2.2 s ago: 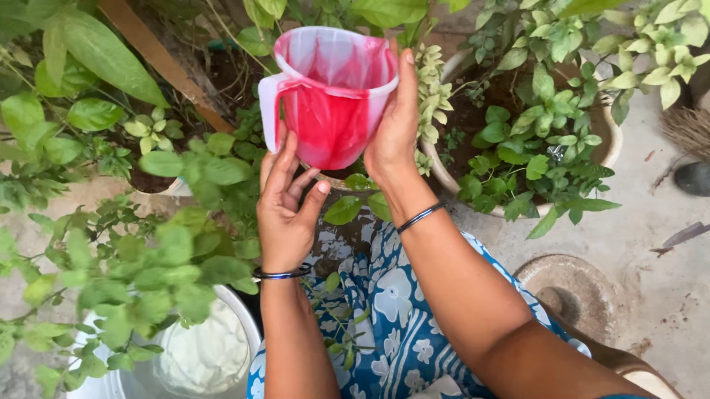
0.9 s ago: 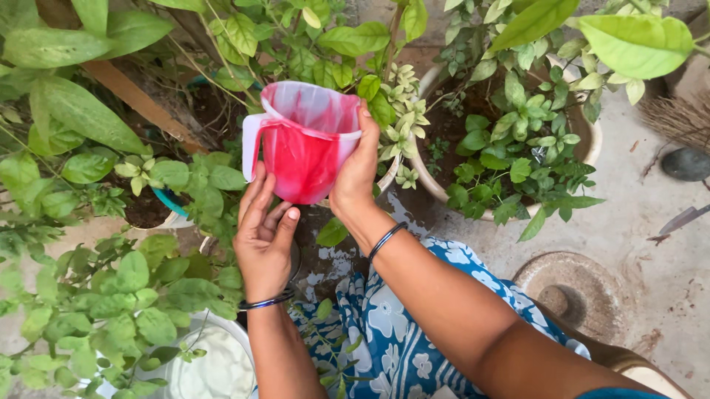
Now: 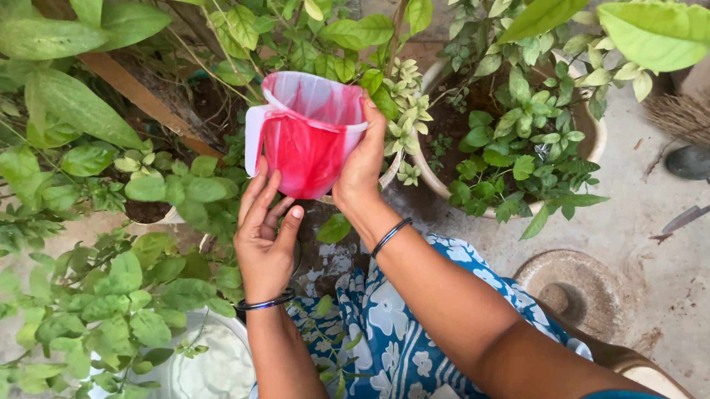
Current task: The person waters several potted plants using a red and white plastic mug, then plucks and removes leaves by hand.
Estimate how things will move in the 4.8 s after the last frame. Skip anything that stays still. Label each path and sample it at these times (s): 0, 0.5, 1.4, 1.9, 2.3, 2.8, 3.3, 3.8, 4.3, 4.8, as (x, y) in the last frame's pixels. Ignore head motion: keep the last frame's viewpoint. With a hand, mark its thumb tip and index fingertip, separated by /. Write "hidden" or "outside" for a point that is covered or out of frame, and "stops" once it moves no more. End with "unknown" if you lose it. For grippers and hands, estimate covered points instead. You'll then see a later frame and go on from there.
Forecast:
red and white plastic mug: (309, 134) (309, 132) (306, 129) (264, 138) (271, 146) (282, 132) (281, 134) (290, 128) (301, 123) (312, 104)
left hand: (300, 208)/(277, 172) (301, 208)/(279, 171) (297, 205)/(276, 169) (255, 209)/(231, 182) (254, 211)/(228, 180) (277, 204)/(242, 167) (277, 206)/(240, 167) (288, 208)/(248, 161) (310, 204)/(259, 152) (320, 199)/(264, 154)
right hand: (375, 105)/(350, 91) (375, 103)/(350, 86) (371, 97)/(346, 86) (281, 174)/(295, 99) (262, 173)/(302, 113) (278, 148)/(321, 96) (275, 149)/(317, 97) (287, 143)/(323, 98) (302, 133)/(332, 97) (322, 110)/(350, 71)

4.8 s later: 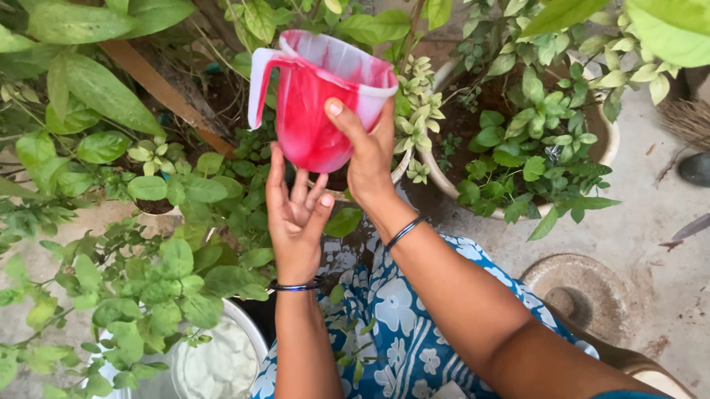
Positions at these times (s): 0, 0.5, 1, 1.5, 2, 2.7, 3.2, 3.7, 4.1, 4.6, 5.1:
red and white plastic mug: (326, 100) (327, 98) (327, 98) (312, 109) (316, 106) (285, 132) (272, 146) (303, 120) (279, 135) (258, 170) (280, 149)
left hand: (331, 195)/(276, 149) (327, 205)/(277, 149) (329, 206)/(280, 149) (316, 216)/(263, 158) (323, 219)/(270, 157) (267, 201)/(252, 169) (251, 215)/(241, 184) (293, 204)/(267, 161) (269, 214)/(246, 176) (235, 239)/(224, 205) (250, 218)/(241, 181)
right hand: (336, 106)/(364, 68) (337, 104)/(361, 70) (340, 102)/(362, 65) (317, 115)/(342, 77) (331, 109)/(356, 70) (305, 138)/(320, 95) (289, 162)/(308, 108) (334, 120)/(337, 75) (304, 145)/(316, 96) (268, 189)/(298, 136) (297, 166)/(324, 117)

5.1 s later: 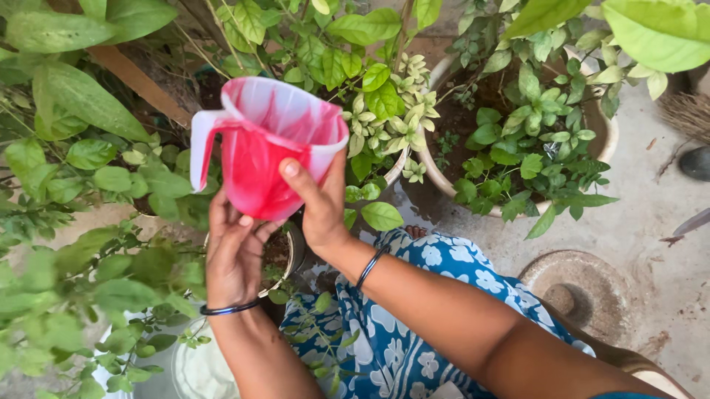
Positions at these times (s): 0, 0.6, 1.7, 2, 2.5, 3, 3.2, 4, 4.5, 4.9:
red and white plastic mug: (274, 147) (284, 134) (288, 131) (289, 129) (287, 129) (287, 129) (291, 126) (320, 106) (325, 100) (318, 100)
left hand: (245, 218)/(236, 180) (256, 205)/(243, 166) (262, 202)/(242, 163) (267, 200)/(243, 161) (267, 201)/(242, 161) (269, 202)/(241, 161) (275, 202)/(241, 160) (307, 200)/(270, 151) (317, 203)/(282, 152) (309, 203)/(278, 152)
right hand: (290, 166)/(320, 113) (302, 148)/(326, 104) (311, 138)/(330, 101) (311, 137)/(329, 101) (310, 137)/(328, 101) (311, 135)/(326, 100) (316, 133)/(328, 98) (341, 118)/(363, 90) (346, 106)/(363, 83) (342, 105)/(357, 81)

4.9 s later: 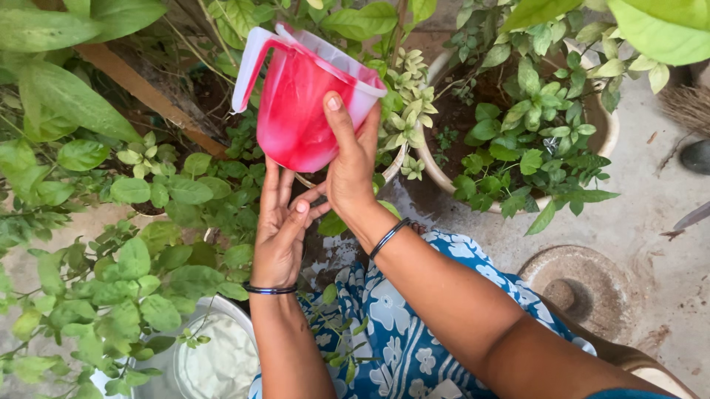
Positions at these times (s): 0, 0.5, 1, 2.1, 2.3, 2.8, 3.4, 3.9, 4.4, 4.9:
red and white plastic mug: (313, 98) (307, 95) (266, 131) (239, 158) (231, 159) (221, 161) (229, 143) (260, 127) (271, 116) (279, 110)
left hand: (306, 201)/(274, 150) (294, 202)/(265, 152) (232, 210)/(229, 174) (204, 222)/(195, 200) (199, 223)/(188, 202) (189, 220)/(188, 197) (198, 208)/(184, 178) (234, 206)/(200, 166) (251, 204)/(217, 162) (259, 203)/(224, 158)
right hand: (336, 102)/(352, 78) (333, 98)/(344, 72) (283, 137)/(308, 96) (256, 166)/(275, 128) (252, 167)/(267, 124) (233, 182)/(259, 132) (244, 179)/(274, 125) (282, 161)/(306, 112) (295, 142)/(310, 110) (304, 135)/(319, 104)

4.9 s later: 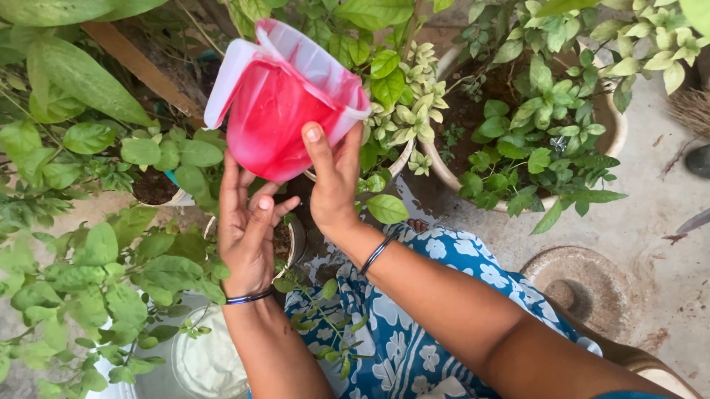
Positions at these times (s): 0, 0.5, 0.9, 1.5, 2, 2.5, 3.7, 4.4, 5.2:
red and white plastic mug: (290, 102) (299, 95) (299, 95) (300, 93) (301, 94) (302, 92) (303, 91) (281, 100) (300, 88)
left hand: (267, 196)/(232, 149) (281, 196)/(243, 145) (282, 196)/(241, 145) (283, 198)/(242, 146) (284, 198)/(243, 146) (286, 198)/(244, 146) (286, 197)/(245, 146) (270, 201)/(225, 152) (289, 197)/(244, 144)
right hand: (315, 129)/(331, 96) (325, 122)/(342, 88) (325, 120)/(338, 89) (328, 117)/(339, 90) (329, 117)/(341, 87) (331, 115)/(341, 87) (331, 115)/(341, 87) (305, 133)/(334, 100) (328, 113)/(340, 85)

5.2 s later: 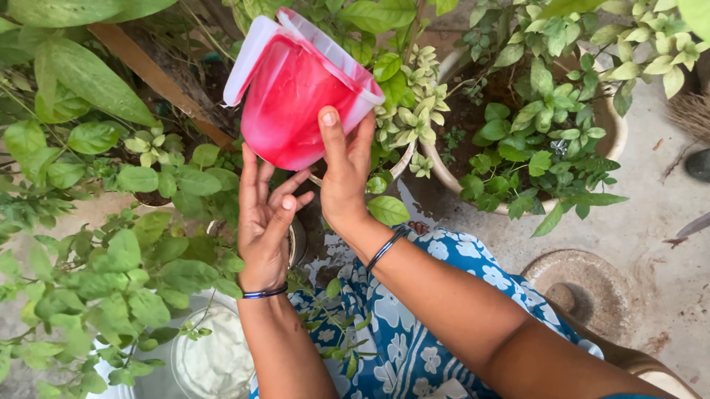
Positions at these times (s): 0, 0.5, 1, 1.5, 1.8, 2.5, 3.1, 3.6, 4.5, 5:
red and white plastic mug: (305, 91) (311, 93) (309, 91) (299, 116) (291, 112) (284, 70) (280, 82) (275, 83) (281, 82) (287, 85)
left hand: (293, 199)/(248, 145) (296, 197)/(257, 144) (296, 196)/(256, 142) (259, 184)/(255, 147) (256, 175)/(253, 142) (245, 152)/(229, 106) (238, 162)/(247, 108) (230, 161)/(239, 108) (235, 161)/(239, 104) (240, 162)/(245, 107)
right hand: (332, 116)/(344, 89) (347, 118)/(357, 91) (343, 114)/(354, 86) (326, 139)/(344, 106) (320, 132)/(336, 93) (403, 63)/(377, 32) outside outside outside outside

